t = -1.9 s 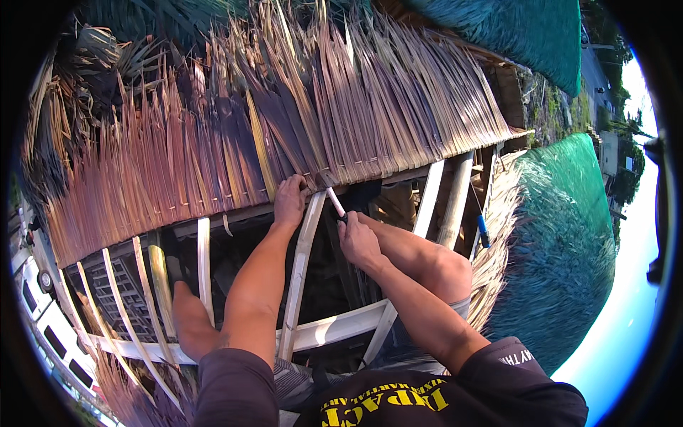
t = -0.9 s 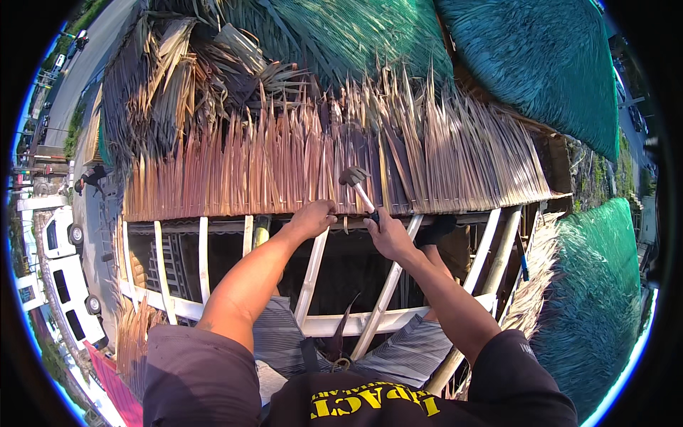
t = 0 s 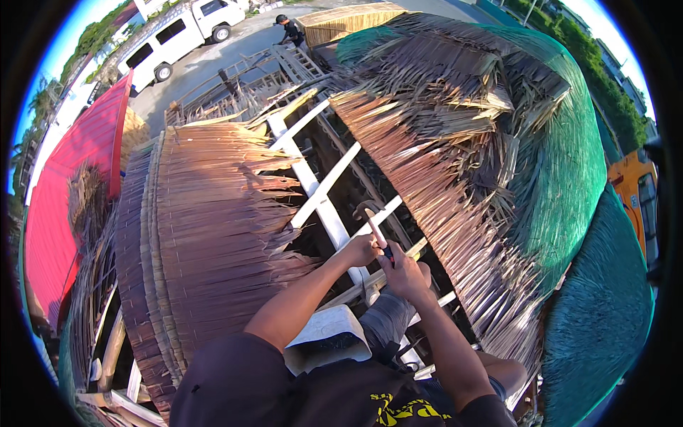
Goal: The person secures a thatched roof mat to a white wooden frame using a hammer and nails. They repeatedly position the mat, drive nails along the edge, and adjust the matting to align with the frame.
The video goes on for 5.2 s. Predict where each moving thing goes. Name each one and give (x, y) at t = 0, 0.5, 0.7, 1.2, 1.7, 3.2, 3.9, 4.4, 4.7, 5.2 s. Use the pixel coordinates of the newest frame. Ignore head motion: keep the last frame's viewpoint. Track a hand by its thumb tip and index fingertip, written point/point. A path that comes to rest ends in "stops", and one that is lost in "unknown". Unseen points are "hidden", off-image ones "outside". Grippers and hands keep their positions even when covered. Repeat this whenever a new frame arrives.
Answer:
claw hammer: (377, 232) (310, 270) (308, 286) (260, 317) (242, 283) (337, 114) (450, 164) (475, 207) (471, 215) (494, 221)
palm thatch mat: (219, 219) (229, 269) (227, 267) (221, 274) (211, 258) (330, 177) (428, 171) (461, 169) (463, 181) (485, 172)
left hand: (378, 253)/(380, 246) (216, 310)/(188, 300) (219, 311)/(191, 302) (223, 310)/(196, 302) (227, 312)/(201, 303) (332, 124)/(327, 108) (420, 157)/(429, 141) (393, 200)/(399, 193) (425, 144)/(426, 148) (453, 159)/(458, 160)
right hand: (381, 257)/(387, 245) (318, 278)/(313, 267) (326, 288)/(308, 276) (274, 320)/(257, 308) (257, 282)/(245, 275) (361, 124)/(343, 96) (454, 185)/(456, 166) (479, 220)/(482, 201) (478, 231)/(485, 205) (490, 205)/(493, 205)

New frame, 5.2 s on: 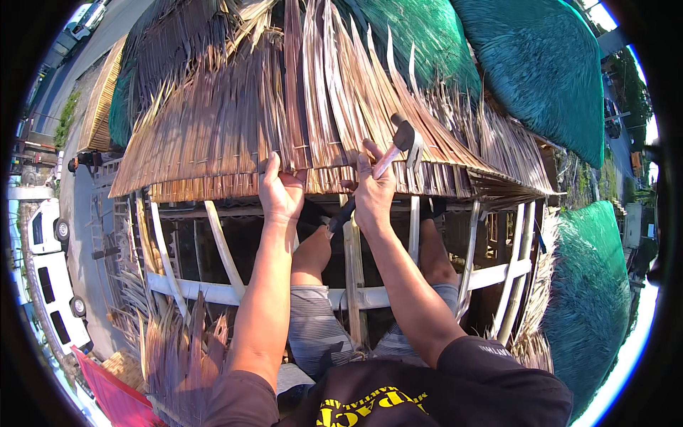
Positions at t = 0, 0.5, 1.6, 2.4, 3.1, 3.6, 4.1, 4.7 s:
claw hammer: (384, 162) (356, 145) (342, 211) (243, 343) (254, 358) (309, 343) (215, 198) (230, 200)
palm thatch mat: (315, 123) (326, 135) (330, 165) stops
small metal nails: hidden hidden hidden hidden (254, 375) (295, 367) hidden hidden
left hand: (271, 155)/(277, 145) (271, 154)/(273, 153) (271, 226)/(268, 221) (296, 372)/(294, 371) (246, 377)/(250, 371) (287, 365)/(288, 363) (195, 220)/(198, 220) (208, 200)/(206, 199)
right hand: (362, 156)/(364, 144) (339, 144)/(338, 140) (331, 218)/(331, 219) (259, 362)/(258, 340) (270, 387)/(263, 366) (295, 370)/(296, 365) (214, 215)/(225, 216) (231, 211)/(240, 210)

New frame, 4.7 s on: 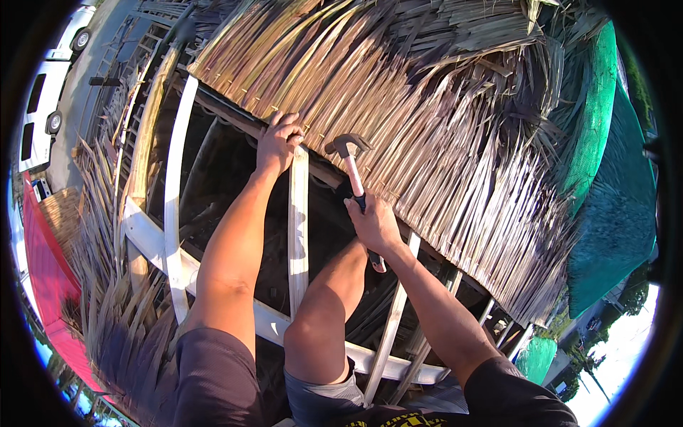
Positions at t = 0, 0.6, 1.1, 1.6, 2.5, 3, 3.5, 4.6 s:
claw hammer: (355, 179) (326, 161) (330, 170) (348, 155) (329, 173) (308, 135) (236, 93) (206, 74)
left hand: (298, 134)/(297, 130) (297, 141)/(296, 136) (281, 120)/(275, 119) (283, 131)/(281, 130) (285, 129)/(283, 132) (293, 166)/(292, 152) (230, 126)/(233, 123) (198, 78)/(196, 76)
right hand: (349, 201)/(361, 206) (323, 179)/(334, 179) (331, 193)/(342, 194) (340, 190)/(353, 189) (334, 186)/(343, 188) (289, 154)/(299, 166) (236, 119)/(253, 119) (207, 96)/(223, 101)

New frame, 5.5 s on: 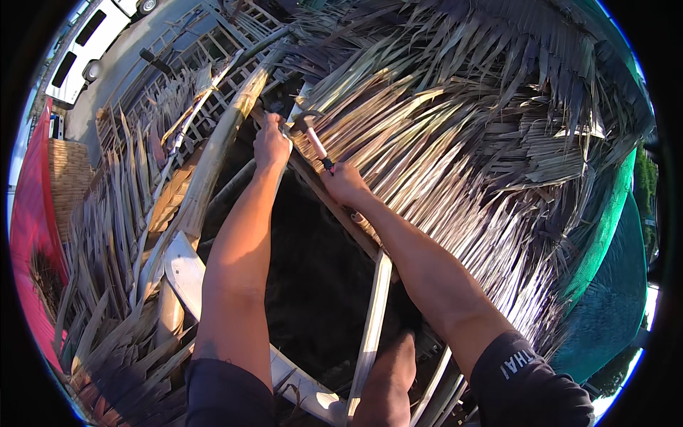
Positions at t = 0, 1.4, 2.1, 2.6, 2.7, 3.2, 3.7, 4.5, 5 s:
claw hammer: (317, 144) (476, 360) (466, 352) (488, 359) (499, 362) (521, 358) (465, 357) outside outside
palm thatch mat: (448, 208) (496, 309) (496, 307) (483, 290) (485, 289) (476, 290) (479, 290) (511, 320) (511, 320)
left hand: (281, 129)/(278, 116) (444, 326)/(444, 323) (440, 322)/(442, 317) (426, 296)/(418, 290) (426, 296)/(419, 290) (425, 298)/(418, 291) (427, 301)/(422, 295) outside outside
right hand: (327, 156)/(336, 164) (470, 378)/(467, 375) (460, 368)/(457, 371) (480, 376)/(475, 378) (488, 385)/(482, 382) (498, 373)/(490, 371) (466, 370)/(462, 368) outside outside

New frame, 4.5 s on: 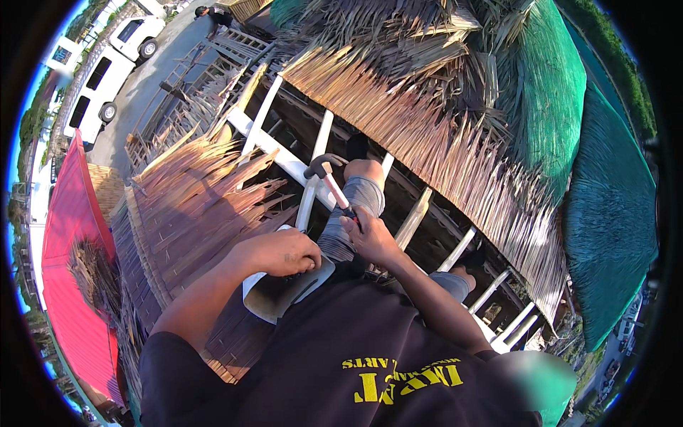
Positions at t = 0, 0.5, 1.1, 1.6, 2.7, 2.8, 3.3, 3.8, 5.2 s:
claw hammer: (337, 193) (333, 207) (391, 205) (460, 186) (447, 200) (439, 197) (465, 208) (461, 220) (480, 240)
palm thatch mat: (443, 155) (443, 155) (443, 155) (443, 155) (449, 166) (450, 166) (445, 170) (442, 166) (488, 197)
small metal nails: hidden hidden (365, 244) (443, 206) hidden hidden (451, 211) (448, 209) hidden
left hand: (309, 260)/(310, 261) (311, 265)/(312, 260) (359, 236)/(362, 238) (439, 202)/(440, 203) (425, 191)/(425, 187) (425, 191)/(425, 188) (411, 180)/(407, 180) (412, 181)/(408, 182) (469, 241)/(470, 242)
right hand: (342, 217)/(351, 214) (339, 237)/(351, 229) (372, 248)/(376, 234) (448, 201)/(448, 205) (441, 209)/(446, 213) (437, 211)/(441, 215) (452, 212)/(456, 214) (447, 205)/(451, 207) (470, 246)/(469, 252)

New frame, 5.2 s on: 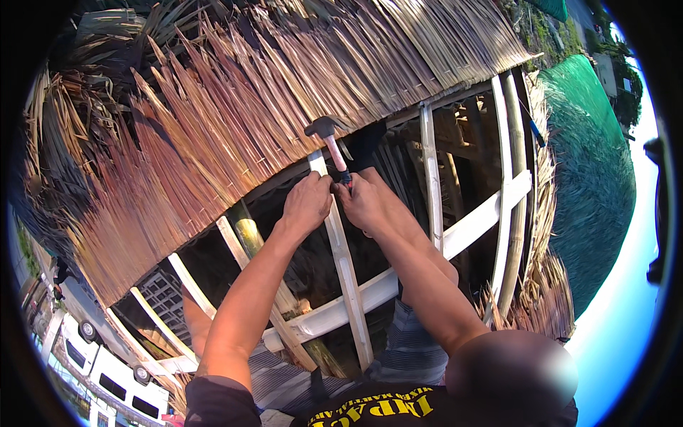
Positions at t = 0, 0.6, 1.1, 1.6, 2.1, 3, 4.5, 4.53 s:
claw hammer: (336, 155) (337, 161) (339, 157) (340, 162) (342, 165) (344, 168) (417, 155) (424, 155)
palm thatch mat: (256, 123) (256, 123) (256, 123) (256, 123) (255, 126) (255, 124) (283, 100) (283, 100)
small metal nails: hidden hidden (331, 186) hidden hidden hidden (398, 183) (405, 182)
left hand: (326, 192)/(329, 183) (326, 181)/(330, 173) (330, 188)/(333, 184) (301, 157)/(300, 154) (312, 152)/(307, 149) (281, 163)/(279, 169) (392, 185)/(391, 178) (402, 186)/(401, 178)
right hand: (337, 187)/(347, 190) (343, 190)/(351, 191) (331, 183)/(336, 192) (344, 187)/(353, 189) (346, 194)/(356, 189) (347, 198)/(357, 198) (398, 172)/(401, 185) (408, 172)/(411, 185)

